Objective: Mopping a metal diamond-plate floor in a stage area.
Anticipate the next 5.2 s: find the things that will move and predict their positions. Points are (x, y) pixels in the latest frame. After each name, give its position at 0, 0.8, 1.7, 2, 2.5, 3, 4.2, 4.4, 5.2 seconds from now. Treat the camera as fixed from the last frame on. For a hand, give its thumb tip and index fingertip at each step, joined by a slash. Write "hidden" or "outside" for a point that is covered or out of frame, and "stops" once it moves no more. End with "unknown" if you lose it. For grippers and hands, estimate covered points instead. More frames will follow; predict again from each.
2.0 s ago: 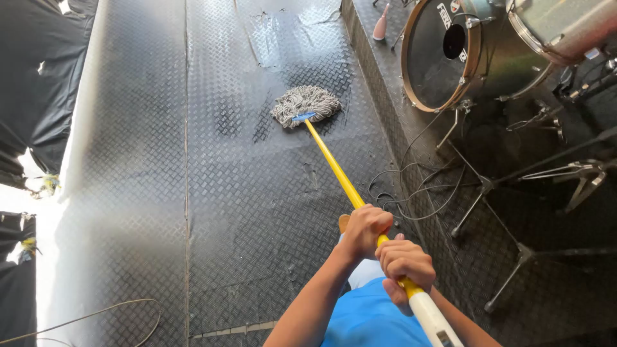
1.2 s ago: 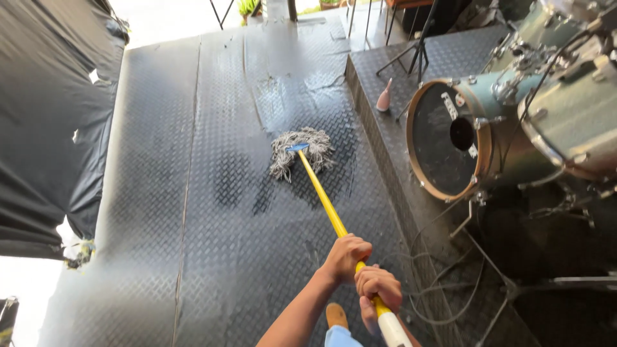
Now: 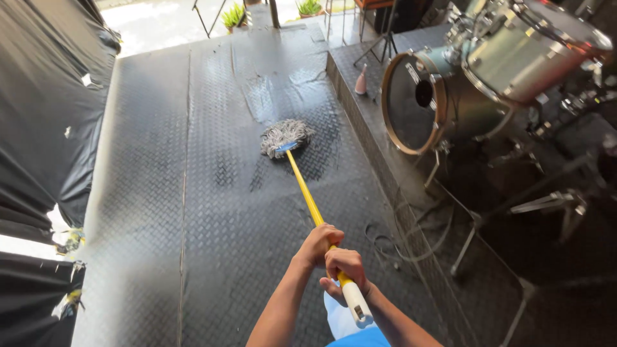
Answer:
string mop with yellow handle: (304, 188) (350, 341) (331, 266) (288, 201) (271, 195) (366, 331) (355, 289) (314, 207) (273, 137)
left hand: (339, 247)/(329, 246) outside (393, 325)/(375, 325) (343, 262)/(329, 259) (325, 257)/(309, 252) outside (457, 340)/outside (409, 254)/(392, 260) (338, 170)/(326, 170)
right hand: (322, 283)/(335, 280) outside outside (357, 338)/(358, 325) (316, 313)/(321, 310) outside outside (486, 308)/(489, 322) (360, 213)/(366, 218)

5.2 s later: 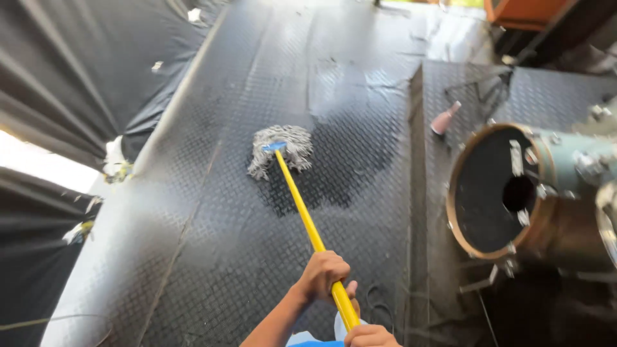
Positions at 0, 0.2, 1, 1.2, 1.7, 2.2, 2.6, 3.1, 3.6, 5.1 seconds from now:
string mop with yellow handle: (299, 201) (311, 200) (313, 100) (302, 67) (295, 40) (299, 95) (282, 225) (271, 231) (269, 132) outside
left hand: (354, 286)/(338, 282) (369, 278)/(352, 275) (366, 158)/(354, 157) (347, 131)/(337, 128) (340, 103)/(331, 100) (343, 164)/(333, 159) (357, 306)/(338, 304) (352, 300)/(333, 305) (347, 199)/(336, 197) (303, 37)/(293, 35)
right hand: (359, 344)/outside (372, 333)/(382, 343) (376, 202)/(383, 209) (356, 134)/(362, 140) (360, 79)/(356, 86) (364, 171)/(362, 174) outside outside (363, 235)/(372, 238) (313, 12)/outside

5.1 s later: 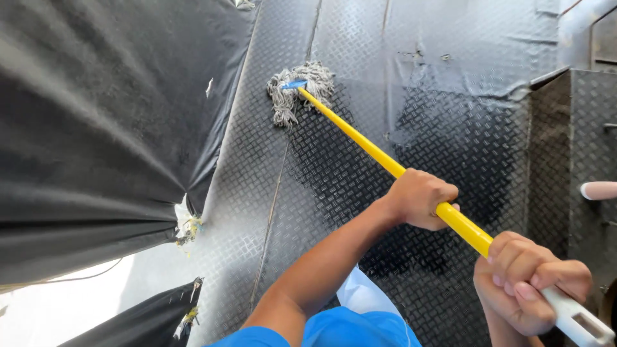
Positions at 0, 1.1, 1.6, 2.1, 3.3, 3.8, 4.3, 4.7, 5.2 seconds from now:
string mop with yellow handle: (351, 132) (248, 201) (219, 345) outside outside outside (166, 309) outside outside
left hand: (449, 210)/(432, 203) (315, 250)/(306, 248) outside outside outside outside (240, 339)/(226, 339) outside outside
right hand: (513, 284)/(539, 281) outside outside outside outside outside outside outside outside

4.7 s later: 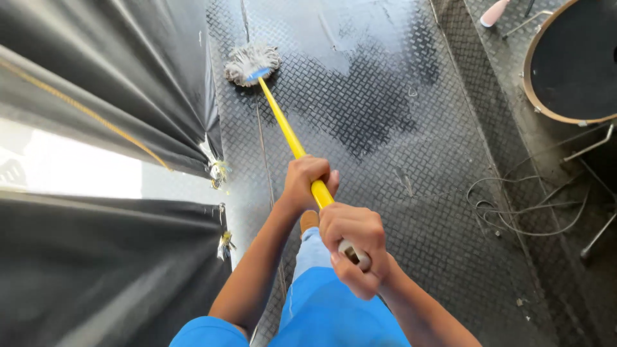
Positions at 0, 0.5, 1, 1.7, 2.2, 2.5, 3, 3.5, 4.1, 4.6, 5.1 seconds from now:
string mop with yellow handle: (281, 118) outside (280, 283) (290, 93) (266, 218) outside outside outside (235, 291) (246, 243) outside
left hand: (334, 177)/(321, 185) outside (347, 313)/(332, 322) (333, 175)/(320, 179) (322, 257)/(308, 261) outside outside outside (320, 334)/(299, 337) (298, 317)/(289, 310) outside
right hand: (337, 266)/(341, 258) outside outside (321, 247)/(320, 230) outside outside outside outside outside outside outside

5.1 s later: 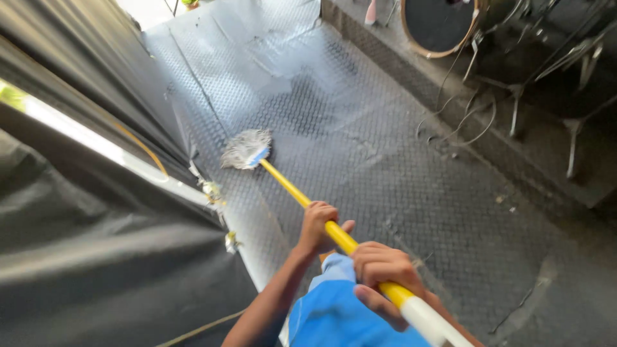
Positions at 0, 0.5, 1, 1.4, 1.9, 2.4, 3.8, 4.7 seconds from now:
string mop with yellow handle: (285, 183) (336, 301) (316, 245) (310, 199) (310, 119) (308, 105) (397, 202) (310, 108)
left hand: (351, 230)/(333, 230) outside (360, 287)/(344, 283) (342, 247)/(328, 243) (341, 182)/(332, 177) (344, 159)/(334, 155) (464, 259)/(455, 261) (341, 168)/(335, 170)
right hand: (357, 300)/(378, 301) outside outside (337, 311)/(351, 320) (349, 194)/(360, 195) (353, 165)/(363, 165) (497, 315)/(496, 320) (349, 190)/(359, 187)

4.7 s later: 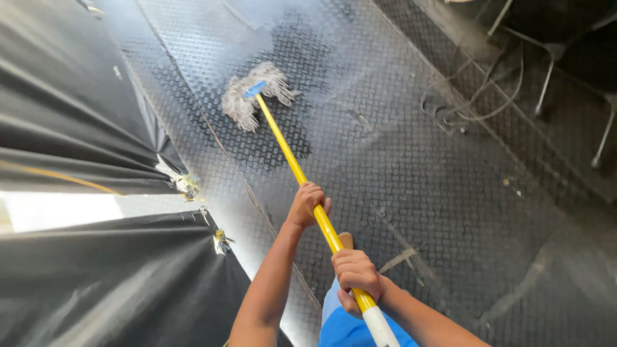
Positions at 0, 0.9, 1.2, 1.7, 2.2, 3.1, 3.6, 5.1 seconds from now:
string mop with yellow handle: (281, 140) outside outside outside (353, 160) (331, 72) (384, 243) (387, 58)
left hand: (326, 200)/(319, 205) outside outside outside (380, 236)/(354, 225) (368, 153)/(348, 140) (425, 313)/(398, 297) (404, 145)/(392, 135)
right hand: (338, 293)/(351, 292) outside outside outside (349, 345)/outside (336, 200)/(353, 211) outside (400, 185)/(410, 194)

